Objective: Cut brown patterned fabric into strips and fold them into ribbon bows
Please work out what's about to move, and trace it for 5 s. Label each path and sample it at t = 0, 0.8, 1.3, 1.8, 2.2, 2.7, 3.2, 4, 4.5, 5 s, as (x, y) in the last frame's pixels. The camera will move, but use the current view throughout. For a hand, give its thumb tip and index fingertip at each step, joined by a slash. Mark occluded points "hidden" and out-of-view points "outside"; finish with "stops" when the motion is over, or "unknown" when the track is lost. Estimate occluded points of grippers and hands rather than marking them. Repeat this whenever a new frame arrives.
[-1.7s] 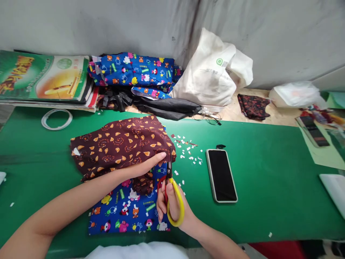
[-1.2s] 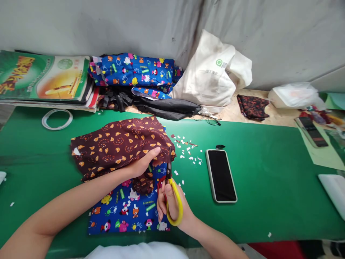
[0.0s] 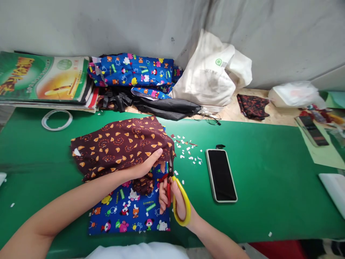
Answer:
left hand: (162, 148)/(163, 159) (163, 152)/(164, 158) (164, 153)/(164, 160) (163, 152)/(163, 164) (163, 152)/(162, 166) (163, 151)/(162, 169) (163, 151)/(158, 170) (163, 149)/(155, 166) (161, 149)/(158, 157) (163, 151)/(159, 171)

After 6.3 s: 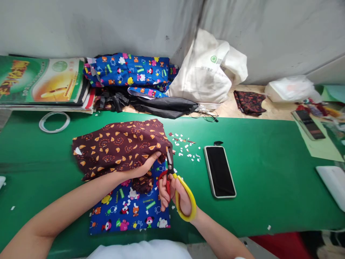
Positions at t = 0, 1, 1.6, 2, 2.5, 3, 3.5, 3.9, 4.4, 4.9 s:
scissors with yellow and red handles: (172, 181) (172, 181) (173, 181) (172, 181) (171, 182) (170, 183) (170, 182) (170, 183) (178, 181) (196, 171)
left hand: (158, 150)/(157, 149) (159, 151)/(157, 146) (160, 150)/(160, 152) (158, 148)/(156, 151) (158, 150)/(156, 148) (156, 151)/(155, 149) (155, 145)/(156, 160) (155, 145)/(161, 162) (154, 144)/(159, 166) (156, 150)/(155, 170)
right hand: (174, 176)/(165, 187) (177, 174)/(164, 186) (177, 174)/(165, 187) (174, 174)/(164, 187) (172, 177)/(164, 187) (170, 179)/(163, 187) (170, 179)/(163, 187) (169, 180)/(162, 187) (180, 181)/(168, 185) (181, 172)/(183, 170)

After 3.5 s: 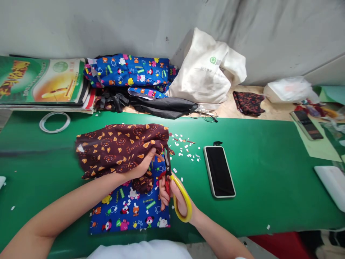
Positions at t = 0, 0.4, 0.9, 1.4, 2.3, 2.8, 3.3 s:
brown patterned fabric: (123, 150) (123, 151) (122, 151) (122, 151) (126, 170) (121, 168) (125, 175)
scissors with yellow and red handles: (170, 182) (170, 182) (178, 181) (196, 171) (194, 175) (183, 172) (173, 172)
left hand: (155, 145)/(156, 160) (155, 145)/(161, 162) (154, 144)/(160, 165) (157, 150)/(155, 170) (167, 191)/(165, 212) (127, 174)/(128, 164) (147, 195)/(151, 187)
right hand: (170, 178)/(163, 186) (169, 180)/(163, 187) (180, 181)/(168, 184) (181, 172)/(183, 170) (174, 172)/(181, 172) (164, 172)/(173, 170) (155, 173)/(163, 171)

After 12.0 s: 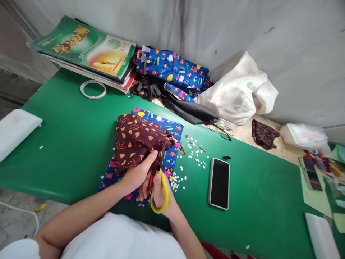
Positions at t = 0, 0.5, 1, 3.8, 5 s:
left hand: (155, 149)/(156, 159) (154, 151)/(154, 154) (156, 150)/(157, 151) unknown
right hand: (155, 174)/(144, 183) (156, 175)/(144, 193) (155, 175)/(145, 182) (165, 170)/(150, 171) (164, 171)/(150, 180)

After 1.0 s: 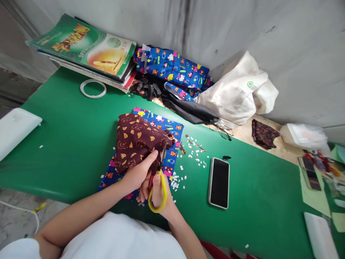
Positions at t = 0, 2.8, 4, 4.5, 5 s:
right hand: (155, 174)/(145, 182) (165, 170)/(150, 171) (164, 171)/(150, 180) (164, 170)/(149, 190) (164, 169)/(151, 180)

